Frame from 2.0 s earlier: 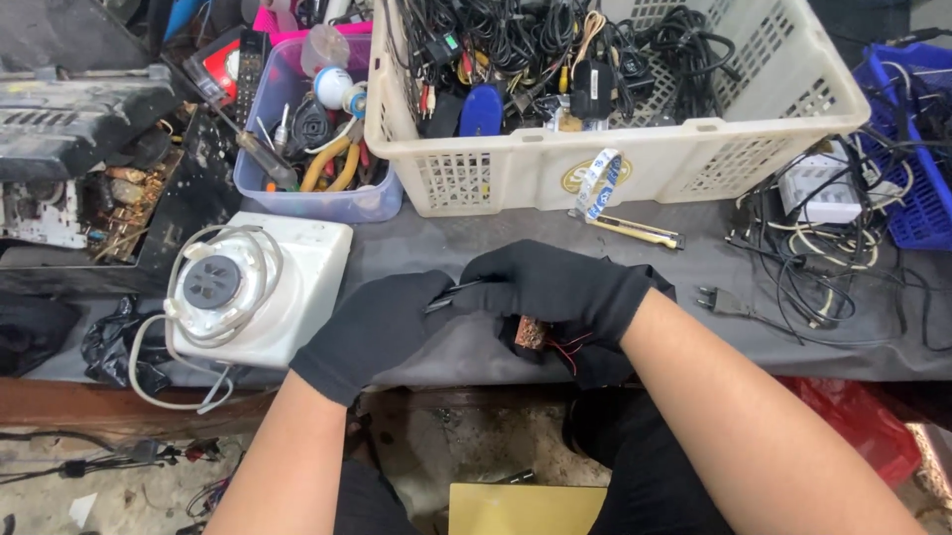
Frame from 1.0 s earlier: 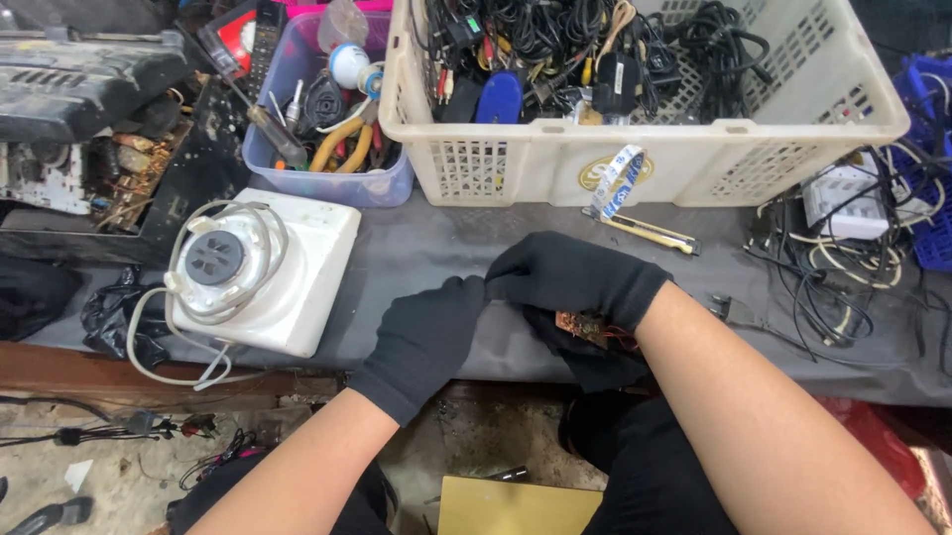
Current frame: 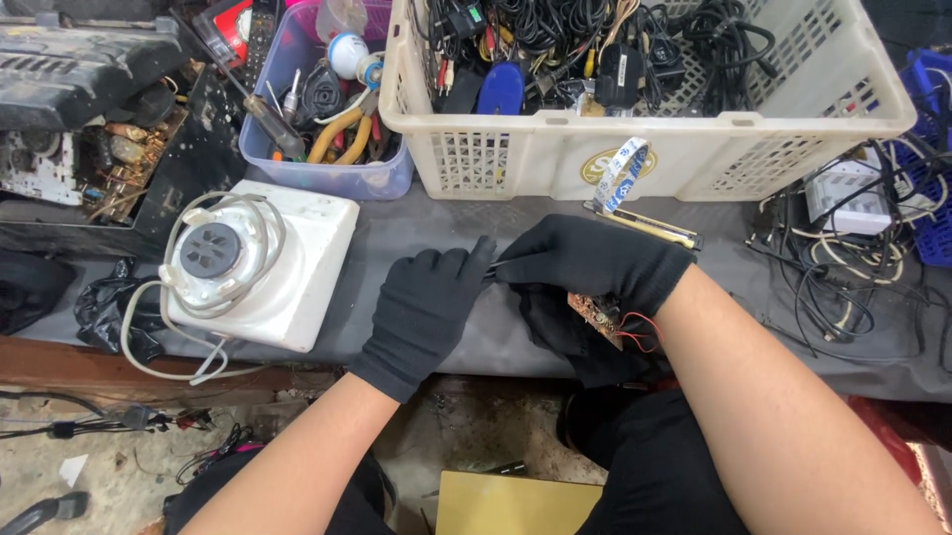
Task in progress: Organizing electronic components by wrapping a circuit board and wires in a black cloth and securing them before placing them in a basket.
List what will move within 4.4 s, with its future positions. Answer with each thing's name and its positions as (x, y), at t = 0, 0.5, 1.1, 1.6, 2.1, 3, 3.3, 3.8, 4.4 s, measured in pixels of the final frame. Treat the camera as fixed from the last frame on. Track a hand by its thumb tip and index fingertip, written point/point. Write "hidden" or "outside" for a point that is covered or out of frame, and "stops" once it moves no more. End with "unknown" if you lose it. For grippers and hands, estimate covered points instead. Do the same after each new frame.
circuit board with black cable: (586, 309) (588, 315) (586, 306) (512, 277) (483, 276) (539, 261) stops
thin roll of clear tape: (622, 175) (622, 175) (622, 175) (622, 175) (622, 175) (616, 183) (631, 196) (610, 180) (635, 190)
left hand: (472, 287)/(486, 248) (491, 300)/(476, 280) (485, 316)/(471, 280) (487, 309)/(474, 281) (472, 297)/(461, 284) (483, 284)/(459, 286) stops
right hand: (507, 278)/(502, 288) (508, 291)/(499, 301) (497, 279)/(486, 271) (518, 306)/(497, 255) (505, 283)/(498, 270) (631, 155)/(639, 158) (645, 140)/(643, 154) (622, 176)/(643, 129) (643, 176)/(634, 127)

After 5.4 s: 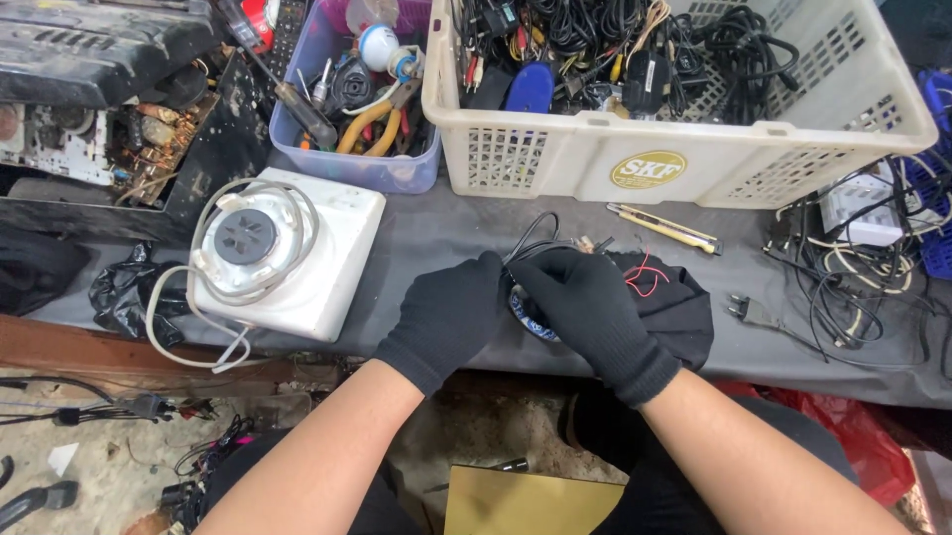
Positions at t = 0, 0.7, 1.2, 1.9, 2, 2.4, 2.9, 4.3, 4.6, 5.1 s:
circuit board with black cable: (541, 242) (559, 234) (560, 238) (566, 237) (563, 235) (561, 233) (563, 229) (462, 257) (517, 302) (498, 264)
thin roll of clear tape: (530, 312) (540, 309) (543, 314) (538, 305) (539, 304) (538, 304) hidden (463, 295) stops
left hand: (506, 276)/(488, 280) (502, 297)/(525, 225) (513, 303)/(520, 238) (536, 290)/(512, 264) (543, 291)/(517, 266) (520, 276)/(530, 232) (516, 265)/(526, 240) (453, 270)/(462, 277) (441, 272)/(456, 264) (455, 264)/(479, 255)
right hand: (521, 256)/(517, 264) (533, 253)/(529, 268) (532, 258)/(528, 270) (534, 263)/(530, 278) (535, 270)/(532, 273) (537, 266)/(533, 262) (529, 260)/(537, 257) (481, 272)/(437, 236) stops

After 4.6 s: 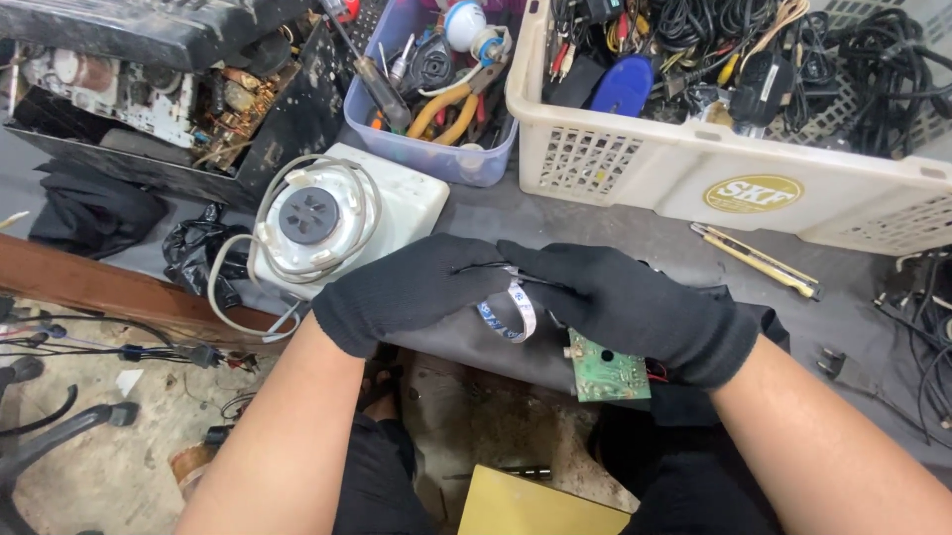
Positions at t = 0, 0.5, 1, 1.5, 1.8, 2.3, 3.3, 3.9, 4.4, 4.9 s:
circuit board with black cable: (573, 330) (559, 288) (567, 291) (565, 280) (565, 278) (564, 276) (554, 289) (557, 288) (560, 283) (562, 290)
thin roll of clear tape: (507, 312) (515, 313) (510, 325) (515, 329) (524, 330) (520, 315) (540, 255) (544, 236) (544, 224) (535, 226)
left hand: (495, 285)/(511, 277) (513, 282)/(538, 273) (515, 285)/(517, 288) (531, 294)/(507, 292) (545, 312)/(505, 294) (524, 299)/(519, 286) (497, 296)/(538, 252) (525, 255)/(509, 284) (527, 245)/(522, 274) (542, 258)/(537, 255)
right hand: (534, 292)/(498, 247) (535, 300)/(501, 252) (533, 315)/(501, 262) (548, 289)/(517, 270) (546, 288)/(522, 278) (554, 289)/(535, 276) (545, 301)/(532, 300) (546, 301)/(539, 294) (554, 293)/(550, 286) (543, 305)/(545, 291)

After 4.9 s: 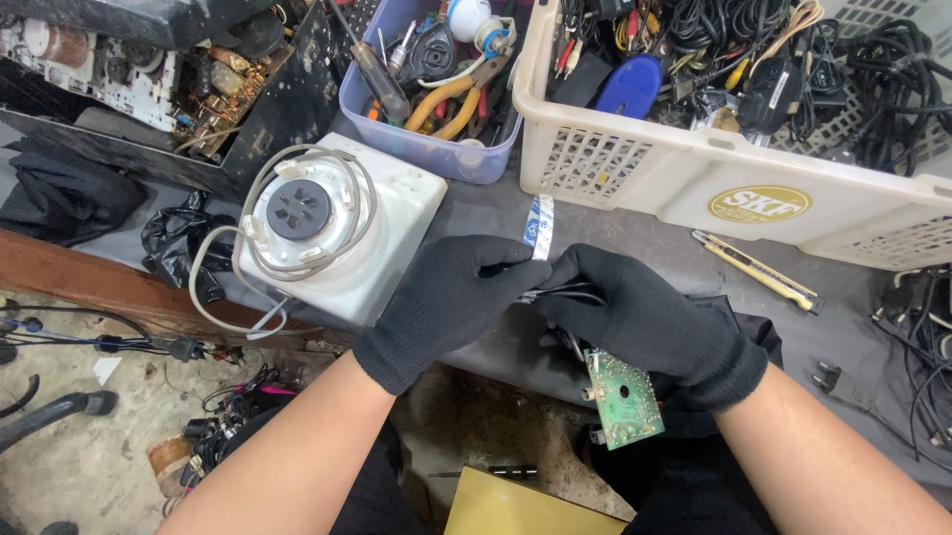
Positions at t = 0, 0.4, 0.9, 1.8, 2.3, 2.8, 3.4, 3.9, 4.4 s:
circuit board with black cable: (565, 294) (564, 290) (568, 289) (582, 288) (612, 330) (600, 213) (591, 230) (587, 240) (582, 236)
thin roll of clear tape: (540, 227) (536, 221) (540, 220) (550, 221) (588, 262) (597, 275) (582, 288) (571, 295) (568, 295)
left hand: (546, 261)/(540, 256) (551, 258)/(544, 250) (557, 254)/(556, 248) (555, 269)/(553, 260) (555, 284)/(567, 279) (555, 287)/(592, 266) (566, 304)/(563, 306) (541, 309)/(569, 294) (545, 309)/(565, 291)
right hand: (544, 309)/(547, 294) (548, 309)/(547, 290) (550, 307)/(550, 287) (558, 301)/(539, 288) (582, 253)/(566, 251) (621, 243)/(606, 204) (615, 251)/(604, 216) (613, 259)/(598, 226) (607, 257)/(589, 230)

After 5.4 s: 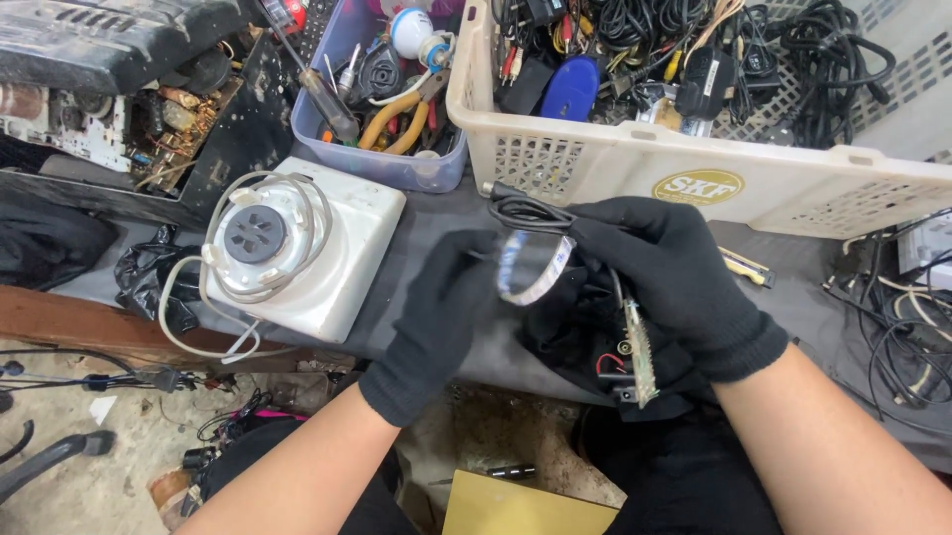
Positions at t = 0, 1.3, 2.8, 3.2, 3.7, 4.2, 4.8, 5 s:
circuit board with black cable: (562, 223) outside (826, 95) (825, 95) (860, 85) (838, 93) (816, 116) (811, 119)
thin roll of clear tape: (534, 266) (878, 140) (749, 179) (762, 169) (758, 175) (795, 167) (769, 182) (758, 192)
left hand: (487, 268)/(496, 253) outside (788, 102)/(767, 100) (782, 97)/(774, 96) (821, 88)/(807, 93) (799, 98)/(787, 97) (791, 130)/(780, 115) (806, 139)/(765, 126)
right hand: (579, 232)/(570, 227) outside (759, 221)/(808, 165) (696, 227)/(742, 186) (706, 208)/(731, 213) (787, 172)/(761, 198) (758, 178)/(745, 224) (745, 187)/(731, 226)

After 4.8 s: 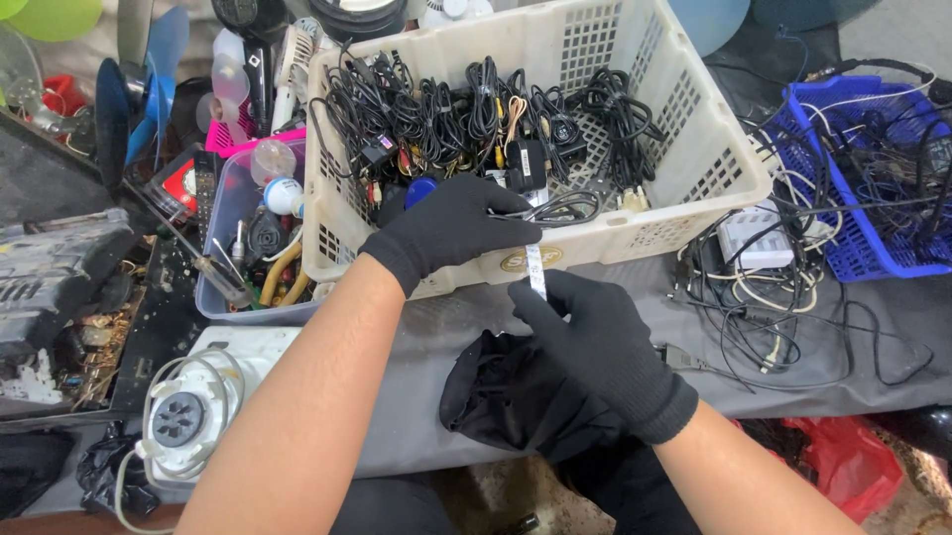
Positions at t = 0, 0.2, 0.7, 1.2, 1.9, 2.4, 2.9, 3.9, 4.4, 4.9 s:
circuit board with black cable: (556, 211) (554, 215) (551, 213) (544, 215) (521, 220) (515, 221) (504, 224) (535, 204) (504, 227) (497, 226)
yellow utility knife: hidden hidden (561, 288) (573, 291) (563, 228) (560, 214) (544, 219) (571, 322) stops
left hand: (538, 230)/(540, 211) (546, 237)/(536, 219) (542, 237)/(522, 212) (529, 236)/(529, 197) (519, 235)/(539, 211) (518, 237)/(533, 213) (518, 237)/(533, 216) (512, 205)/(517, 180) (508, 205)/(511, 191) (514, 197)/(512, 186)
right hand: (515, 280)/(528, 308) (516, 284)/(527, 307) (567, 289)/(568, 276) (564, 300)/(568, 281) (588, 238)/(572, 220) (556, 225)/(602, 220) (542, 227)/(594, 222) (578, 299)/(578, 288) (513, 214)/(494, 181) (509, 221)/(500, 188)

